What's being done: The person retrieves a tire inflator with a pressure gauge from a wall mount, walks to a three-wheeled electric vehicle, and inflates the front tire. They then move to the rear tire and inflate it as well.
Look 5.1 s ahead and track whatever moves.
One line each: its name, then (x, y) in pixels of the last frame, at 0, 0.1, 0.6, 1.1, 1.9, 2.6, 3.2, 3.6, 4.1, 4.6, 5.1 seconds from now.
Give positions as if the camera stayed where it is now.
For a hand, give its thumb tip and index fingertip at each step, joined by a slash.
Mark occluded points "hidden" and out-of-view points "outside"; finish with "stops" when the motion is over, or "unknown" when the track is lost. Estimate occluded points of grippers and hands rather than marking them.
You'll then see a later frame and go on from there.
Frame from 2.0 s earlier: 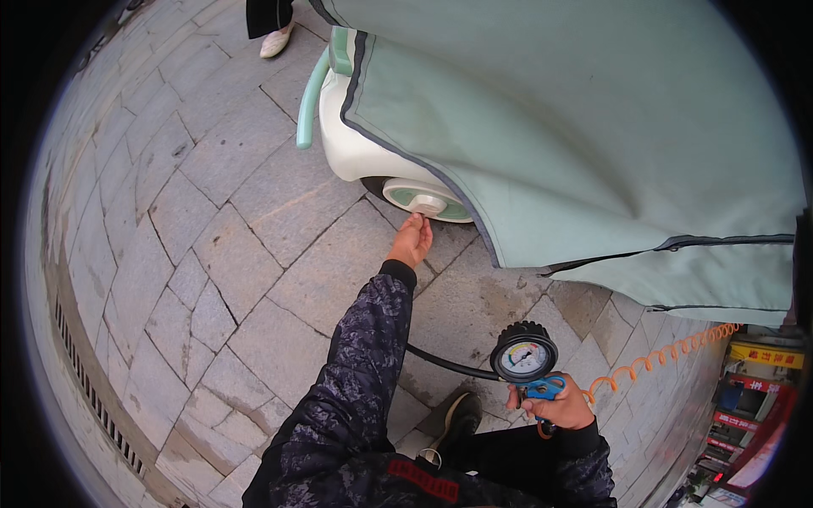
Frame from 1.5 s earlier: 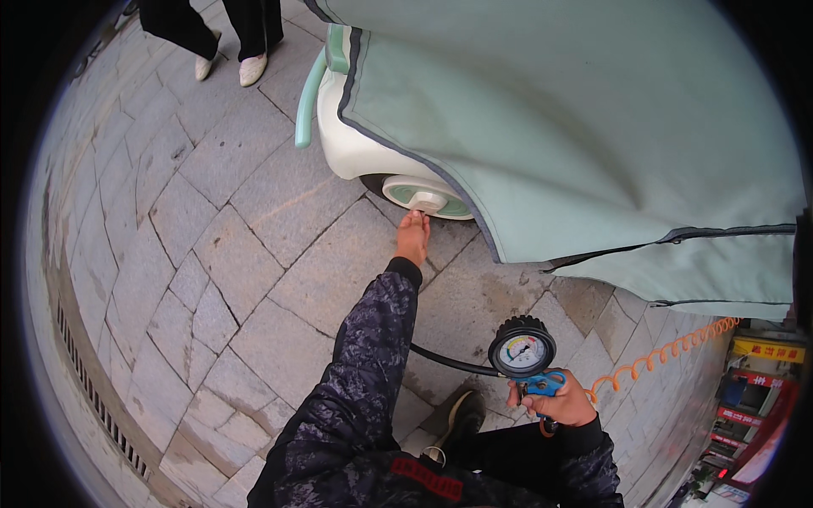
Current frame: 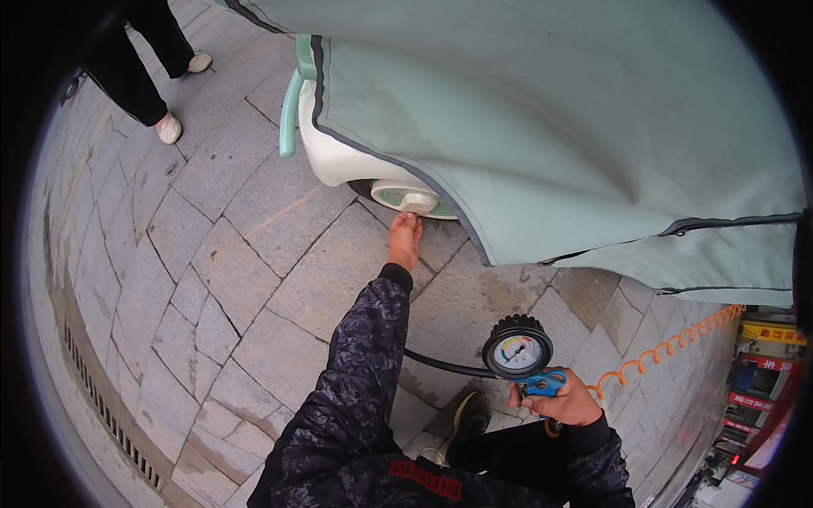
blue tire inflator with pressure gauge and hose: (526, 371) (525, 370) (522, 368) (522, 365) (523, 361) (523, 360) (525, 358) stops
right hand: (523, 407)/(513, 391) (522, 406)/(512, 390) (520, 406)/(510, 388) (520, 403)/(508, 384) (521, 399)/(510, 380) (521, 398)/(511, 381) (523, 396)/(512, 377) (524, 395)/(513, 376) stops

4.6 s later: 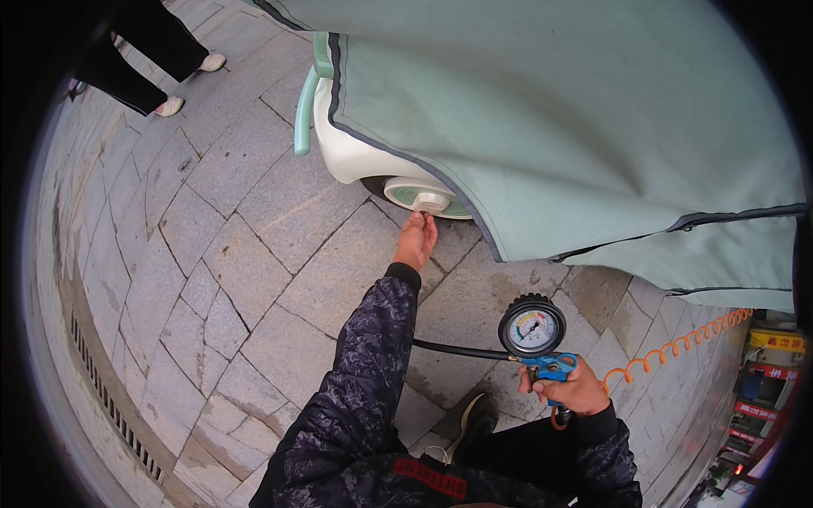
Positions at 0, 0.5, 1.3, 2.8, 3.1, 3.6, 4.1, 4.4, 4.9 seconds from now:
blue tire inflator with pressure gauge and hose: (539, 353) (538, 352) (541, 352) (539, 351) (538, 351) (540, 342) (565, 324) (529, 337) (526, 321)
small black valve cap: (424, 212) (424, 213) (426, 214) (425, 214) (423, 218) (391, 227) (359, 236) (359, 236) hidden
left hand: (417, 211)/(424, 212) (416, 212)/(425, 214) (421, 210)/(429, 214) (416, 211)/(426, 213) (415, 214)/(425, 219) (360, 234)/(355, 234) (351, 243)/(363, 275) (391, 234)/(393, 242) (422, 238)/(413, 236)
right hand: (537, 391)/(523, 370) (534, 388)/(523, 370) (534, 387)/(524, 370) (535, 389)/(524, 370) (535, 388)/(524, 369) (534, 381)/(521, 361) (545, 362)/(535, 339) (532, 370)/(520, 355) (534, 354)/(525, 345)

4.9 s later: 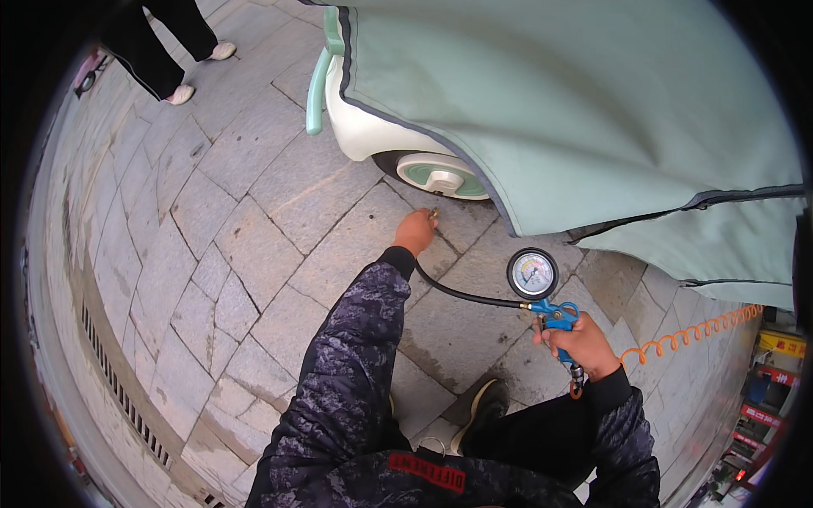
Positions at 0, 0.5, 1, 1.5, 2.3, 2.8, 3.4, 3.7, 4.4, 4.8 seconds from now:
blue tire inflator with pressure gauge and hose: (540, 302) (512, 304) (511, 298) (543, 295) (534, 280) stops
left hand: (436, 219)/(427, 218) (434, 208)/(434, 210) (435, 206)/(431, 204) (423, 202)/(437, 206) (436, 211)/(429, 208) (438, 208)/(430, 203) (437, 206)/(429, 201) (437, 205)/(429, 199) stops
right hand: (547, 337)/(539, 328) (524, 335)/(519, 334) (522, 327)/(517, 329) (558, 319)/(564, 317) (536, 308)/(537, 311) stops

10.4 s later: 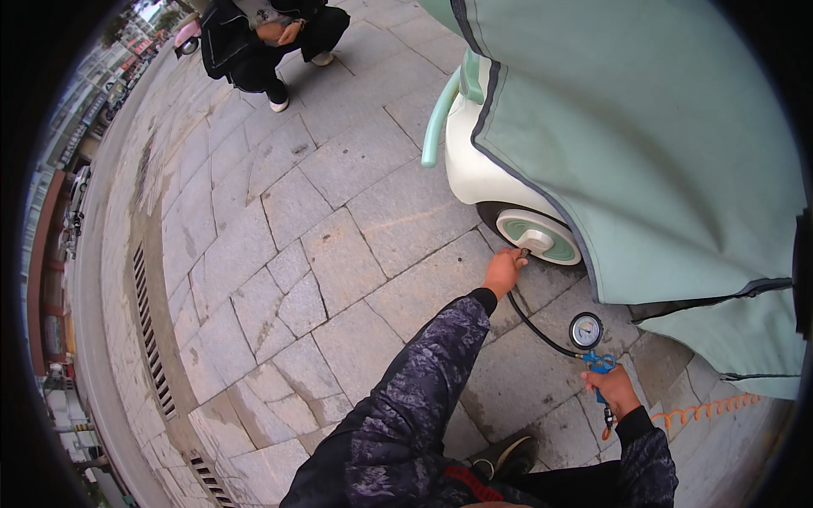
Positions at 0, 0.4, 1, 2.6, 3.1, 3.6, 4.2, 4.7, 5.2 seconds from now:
right hand: (585, 376)/(588, 381) (585, 375)/(589, 380) (585, 376)/(588, 380) (598, 353)/(590, 369) stops

